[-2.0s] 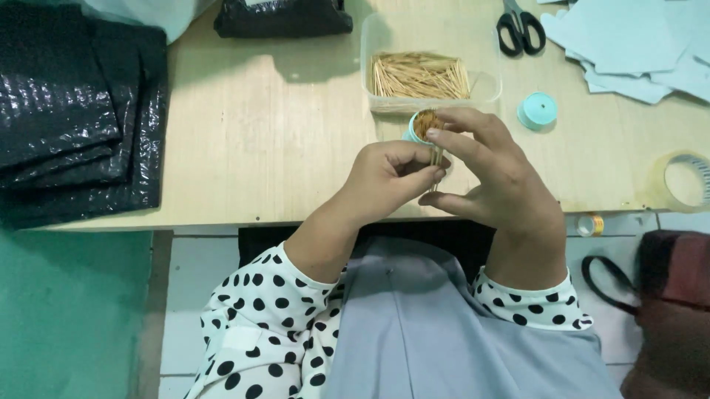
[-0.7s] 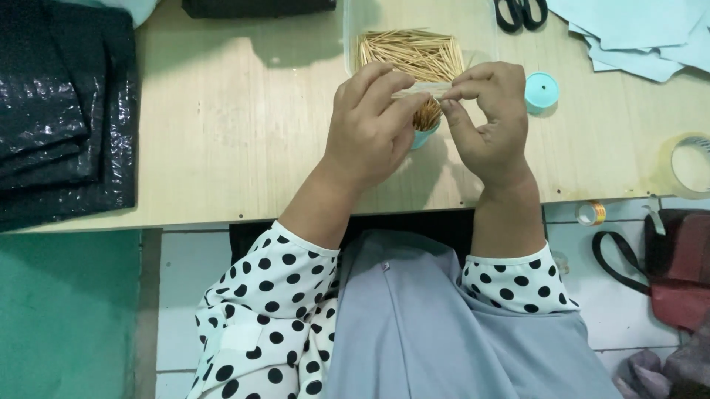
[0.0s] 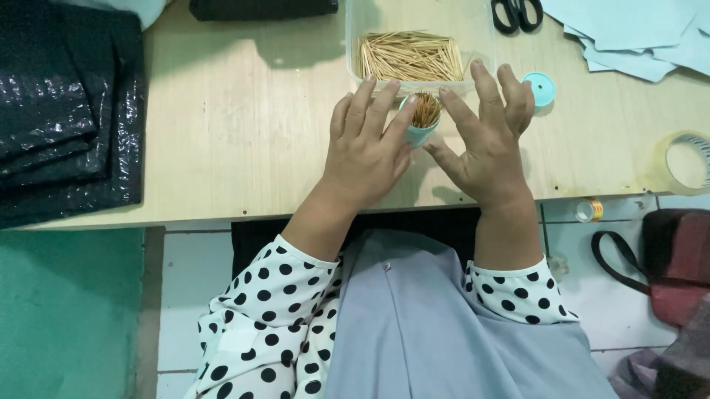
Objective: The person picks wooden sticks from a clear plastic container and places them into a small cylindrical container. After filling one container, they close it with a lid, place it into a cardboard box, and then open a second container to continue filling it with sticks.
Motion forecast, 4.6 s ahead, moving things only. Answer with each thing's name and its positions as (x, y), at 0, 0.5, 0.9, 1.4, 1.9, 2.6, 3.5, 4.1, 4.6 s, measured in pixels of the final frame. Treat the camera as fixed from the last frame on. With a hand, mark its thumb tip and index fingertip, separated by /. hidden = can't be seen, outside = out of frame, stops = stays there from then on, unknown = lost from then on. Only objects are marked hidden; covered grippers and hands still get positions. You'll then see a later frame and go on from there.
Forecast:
small bunch of wooden sticks: hidden hidden hidden hidden hidden hidden (426, 59) (432, 41) (415, 83)
left hand: (411, 137)/(415, 101) (414, 134)/(414, 102) (406, 129)/(417, 101) (400, 115)/(415, 85) (404, 102)/(427, 80) (404, 109)/(418, 93) (400, 87)/(405, 64) (429, 48)/(431, 27) (420, 62)/(419, 72)
right hand: (425, 141)/(440, 95) (409, 155)/(424, 99) (413, 165)/(421, 102) (448, 123)/(459, 74) (435, 58)/(426, 65) (421, 82)/(440, 85) (436, 57)/(433, 60) (438, 52)/(440, 60) (405, 131)/(425, 23)

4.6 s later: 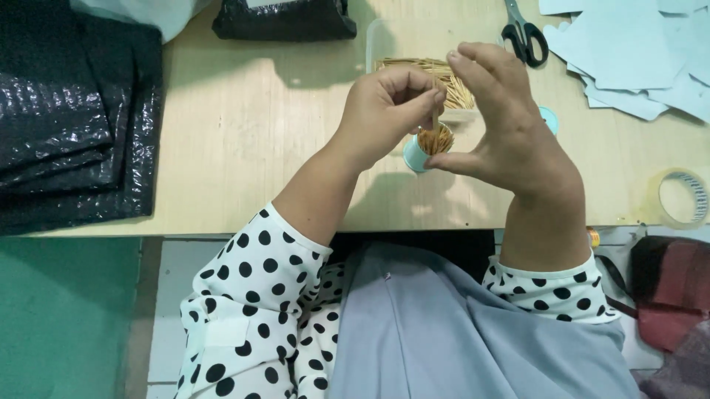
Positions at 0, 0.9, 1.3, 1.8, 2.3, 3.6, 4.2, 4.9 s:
small bunch of wooden sticks: (435, 113) (444, 201) (470, 157) (451, 138) hidden hidden hidden hidden
left hand: (440, 94)/(439, 103) (440, 206)/(448, 194) (449, 155)/(458, 142) (412, 140)/(425, 133) (416, 152)/(430, 128) (414, 81)/(399, 87) (408, 70)/(391, 76) (445, 31)/(451, 33)
right hand: (421, 157)/(450, 61) (446, 200)/(448, 191) (499, 143)/(501, 141) (465, 127)/(465, 126) (443, 170)/(450, 130) (437, 102)/(456, 108) (439, 78)/(449, 86) (457, 30)/(456, 37)

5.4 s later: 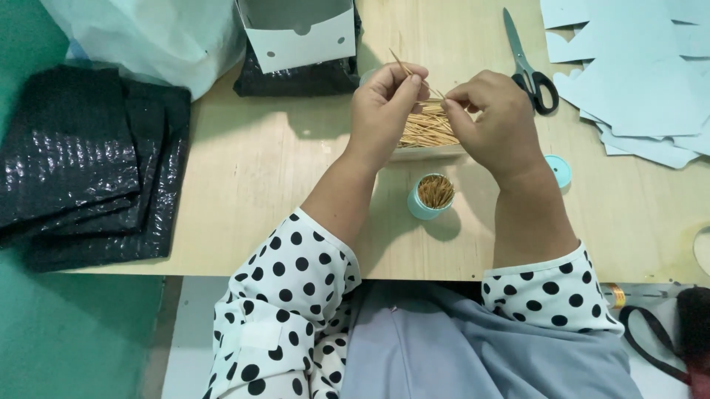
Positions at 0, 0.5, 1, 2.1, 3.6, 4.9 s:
small bunch of wooden sticks: (413, 75) (438, 87) (449, 89) (445, 88) (454, 108) hidden
left hand: (416, 78)/(425, 79) (433, 92)/(445, 85) (439, 104)/(450, 80) (444, 101)/(451, 106) (456, 117)/(455, 126) (406, 162)/(424, 163)
right hand: (449, 100)/(450, 104) (446, 94)/(445, 95) (449, 94)/(450, 98) (445, 87)/(444, 92) (458, 93)/(458, 104) (458, 168)/(449, 161)

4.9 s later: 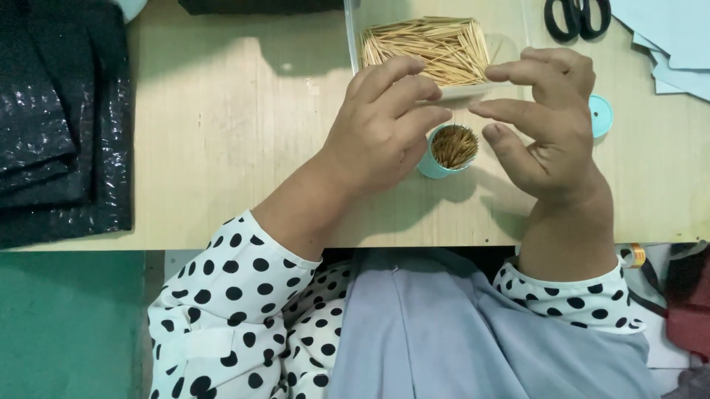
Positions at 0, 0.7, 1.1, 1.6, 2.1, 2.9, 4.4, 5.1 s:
small bunch of wooden sticks: hidden hidden hidden hidden hidden (451, 18) outside (454, 20)
left hand: (418, 111)/(443, 112) (436, 117)/(444, 127) (407, 47)/(435, 39) (405, 60)/(397, 70) (390, 65)/(393, 80) (456, 24)/outside outside/(440, 23) (467, 25)/(465, 31)
right hand: (489, 120)/(475, 108) (478, 137)/(462, 134) (481, 35)/(473, 33) (454, 67)/(460, 86) (446, 80)/(444, 88) (471, 32)/(471, 40) (462, 41)/(473, 44) (440, 95)/outside

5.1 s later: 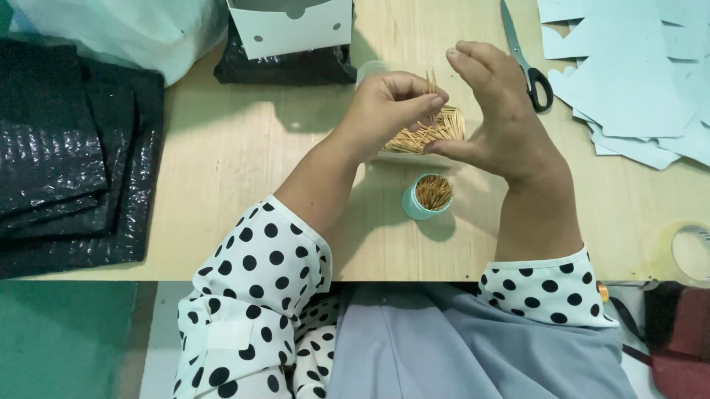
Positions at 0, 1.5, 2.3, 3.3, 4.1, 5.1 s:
round turquoise lid: (552, 169) (552, 169) (552, 169) (552, 169) (537, 170) (444, 191)
small bunch of wooden sticks: (432, 96) (461, 156) (449, 175) hidden hidden hidden
left hand: (441, 100)/(441, 104) (469, 160)/(451, 175) (455, 181)/(448, 180) (402, 197)/(427, 183) (426, 216)/(415, 176) (436, 223)/(433, 172)
right hand: (423, 150)/(450, 58) (466, 144)/(469, 141) (449, 169)/(451, 169) (436, 235)/(432, 179) (530, 185)/(536, 156) (442, 212)/(440, 174)

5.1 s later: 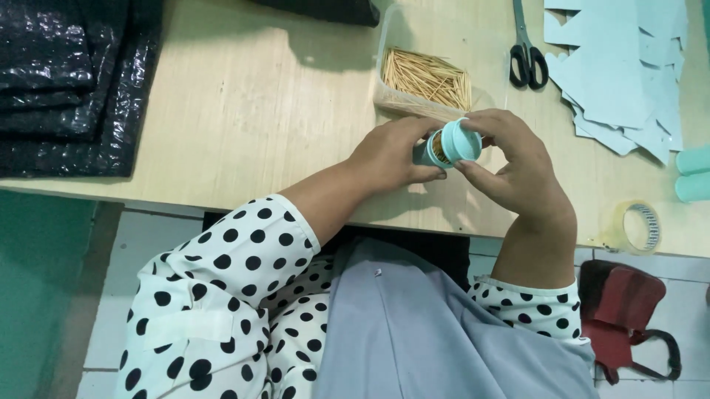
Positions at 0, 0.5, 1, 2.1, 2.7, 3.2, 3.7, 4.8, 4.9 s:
small turquoise cylindrical container: (437, 150) (432, 151) (431, 150) (440, 154) (423, 146) outside outside (237, 45) (238, 41)
round turquoise lid: (461, 140) (450, 144) (449, 145) (455, 143) (435, 123) outside outside hidden hidden
white cardboard box: outside outside outside outside outside outside outside (307, 58) (310, 57)
left hand: (444, 175)/(446, 126) (443, 173)/(448, 127) (451, 174)/(453, 127) (440, 176)/(453, 125) (427, 167)/(424, 111) outside outside (262, 110)/(240, 110) (261, 110)/(242, 108)
right hand: (457, 160)/(463, 121) (451, 165)/(449, 127) (446, 165)/(446, 132) (445, 185)/(457, 125) (410, 179)/(442, 129) (385, 47)/outside outside (262, 79)/(247, 15) (262, 77)/(250, 18)

